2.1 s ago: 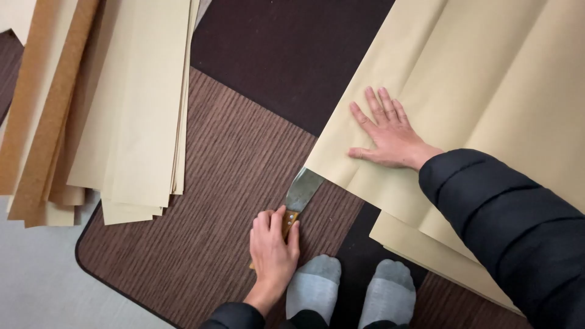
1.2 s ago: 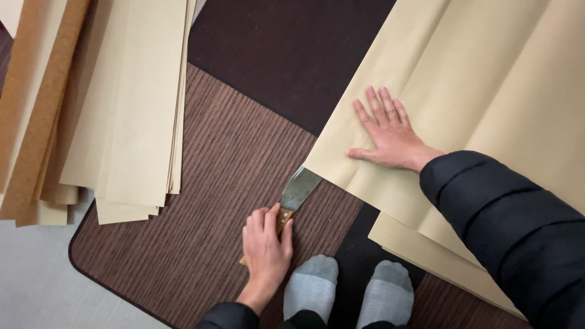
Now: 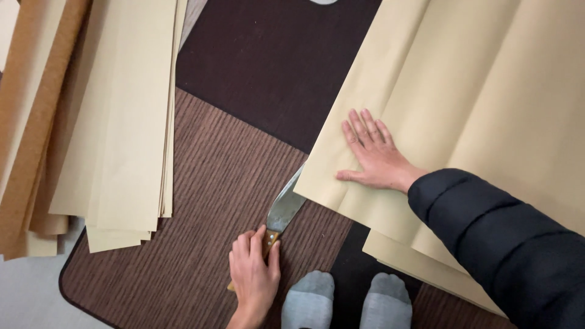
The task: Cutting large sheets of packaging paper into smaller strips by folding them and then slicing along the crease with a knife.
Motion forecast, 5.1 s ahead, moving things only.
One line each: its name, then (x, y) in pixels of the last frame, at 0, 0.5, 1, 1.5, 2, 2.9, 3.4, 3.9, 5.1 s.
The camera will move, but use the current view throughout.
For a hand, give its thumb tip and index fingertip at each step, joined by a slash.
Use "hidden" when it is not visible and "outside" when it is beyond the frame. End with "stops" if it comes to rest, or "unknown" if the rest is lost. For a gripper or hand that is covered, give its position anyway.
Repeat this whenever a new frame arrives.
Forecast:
knife with wooden handle: (281, 217) (284, 207) (291, 180) (300, 156) (303, 148) (296, 147) (295, 154) (303, 133) (327, 68)
left hand: (276, 244)/(262, 227) (279, 235)/(266, 218) (286, 206)/(274, 189) (297, 183)/(285, 167) (327, 191)/(328, 166) (291, 173)/(276, 152) (290, 181)/(278, 163) (297, 159)/(286, 141) (321, 98)/(309, 80)
right hand: (340, 172)/(347, 121) (339, 176)/(348, 123) (339, 177)/(349, 124) (336, 181)/(347, 127) (341, 162)/(347, 123) (356, 77)/(366, 47) (357, 78)/(371, 46) stops

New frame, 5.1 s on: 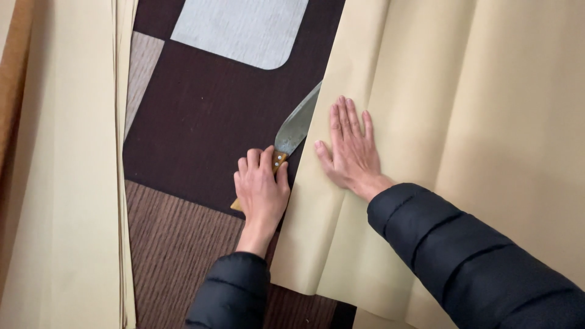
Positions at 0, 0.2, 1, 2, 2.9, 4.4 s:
knife with wooden handle: (289, 138) (291, 129) (285, 136) (286, 136) (297, 69) outside
left hand: (286, 167)/(272, 150) (288, 158)/(274, 142) (310, 184)/(309, 162) (281, 172)/(269, 154) (294, 115)/(281, 97) (312, 26)/(299, 14)
right hand: (319, 144)/(334, 106) (319, 144)/(334, 106) (337, 75)/(342, 46) (337, 78)/(352, 44) (332, 77)/(352, 39) (330, 73)/(350, 39)

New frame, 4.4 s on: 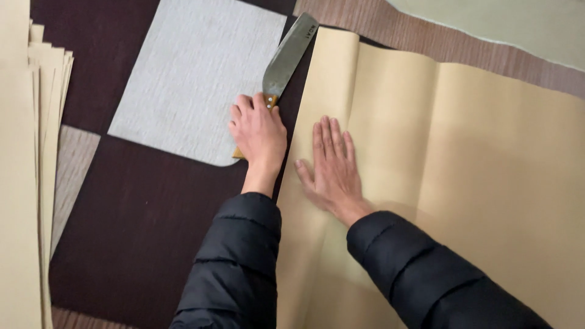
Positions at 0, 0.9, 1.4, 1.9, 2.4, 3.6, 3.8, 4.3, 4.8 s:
knife with wooden handle: (276, 82) outside outside outside outside outside outside (241, 326) outside
long tan paper strip: (309, 187) (309, 187) (304, 216) (268, 233) (69, 230) (44, 229) stops
left hand: (279, 111)/(264, 101) (273, 299)/(254, 264) outside outside outside outside outside (230, 275)/(223, 242) outside/(158, 320)
right hand: (299, 162)/(317, 125) (326, 187)/(335, 156) (334, 260)/(337, 233) (275, 306)/(286, 262) outside/(200, 307) outside/(249, 319) outside/(302, 295) outside/(354, 291) outside/(328, 291)

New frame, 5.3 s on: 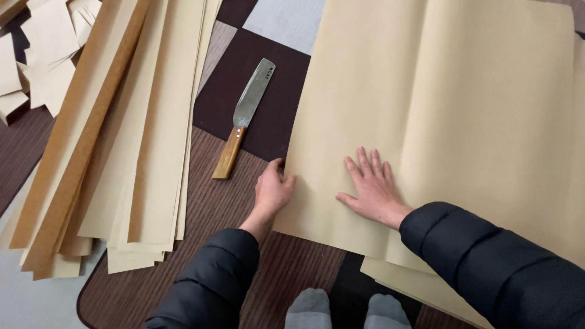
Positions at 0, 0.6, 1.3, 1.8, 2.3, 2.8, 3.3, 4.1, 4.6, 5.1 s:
large tan paper sheet: (420, 114) (439, 118) (445, 133) (446, 136) (448, 143) (448, 147) (448, 147) (449, 146) (448, 139) (442, 134)
left hand: (294, 182)/(280, 163) (317, 184)/(318, 157) (307, 206)/(317, 178) (311, 210)/(322, 182) (312, 212)/(323, 184) (313, 212)/(325, 186) (313, 213)/(326, 186) (313, 214)/(324, 187) (309, 218)/(320, 191) (308, 216)/(318, 191)
right hand: (338, 194)/(349, 160) (335, 152)/(339, 157) (344, 159)/(351, 166) (351, 169)/(361, 175) (358, 170)/(369, 177) (361, 172)/(371, 179) (361, 173)/(371, 180) (359, 174)/(369, 180) (355, 172)/(367, 172) (321, 200)/(310, 181)

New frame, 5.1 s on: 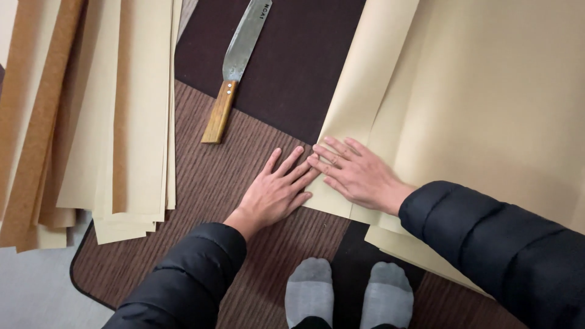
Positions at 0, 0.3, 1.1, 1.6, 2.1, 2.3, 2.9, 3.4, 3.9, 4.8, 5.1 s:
left hand: (310, 195)/(319, 166) (309, 195)/(319, 166) (306, 197)/(317, 168) (308, 170)/(320, 145) (276, 225)/(299, 206) (276, 234)/(296, 217) (307, 163)/(315, 136) (308, 159)/(315, 132) (306, 155)/(312, 129) (331, 75)/(337, 47) (333, 72)/(337, 45)
right hand: (324, 177)/(310, 156) (323, 152)/(314, 131) (330, 132)/(319, 108) (325, 134)/(318, 108) (325, 132)/(315, 109) (324, 133)/(315, 111) (322, 118)/(312, 97) (328, 63)/(328, 38) (329, 59)/(326, 35) (341, 10)/outside outside

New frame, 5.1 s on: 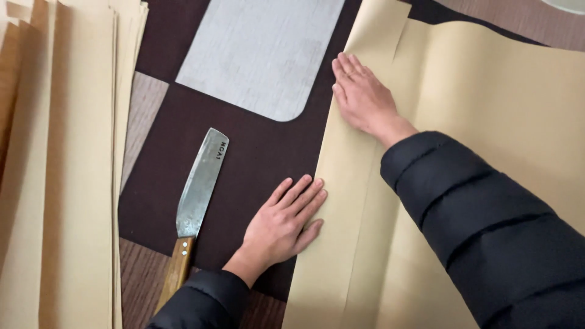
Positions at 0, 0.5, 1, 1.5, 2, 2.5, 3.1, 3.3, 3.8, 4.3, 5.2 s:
knife with wooden handle: (191, 219) (191, 219) (191, 219) (191, 219) (191, 219) (191, 219) (191, 219) (191, 219) (191, 219) (190, 244) outside
large tan paper sheet: (462, 210) (462, 210) (462, 210) (462, 210) (462, 210) (462, 210) (462, 210) (471, 211) (468, 211) (458, 233) (456, 265)
left hand: (321, 222)/(326, 189) (319, 221)/(324, 187) (321, 219)/(324, 187) (318, 221)/(322, 189) (315, 223)/(320, 190) (321, 221)/(325, 192) outside (291, 324)/(305, 295) outside (190, 302)/(167, 266) outside
right hand: (334, 86)/(333, 61) (317, 133)/(329, 99) (326, 76)/(342, 43) (328, 53)/(345, 24) (318, 79)/(337, 50) (298, 192)/(320, 151) (320, 263)/(328, 222) (329, 312)/(332, 268) (328, 311)/(329, 267) (315, 314)/(313, 268) (317, 293)/(313, 253)

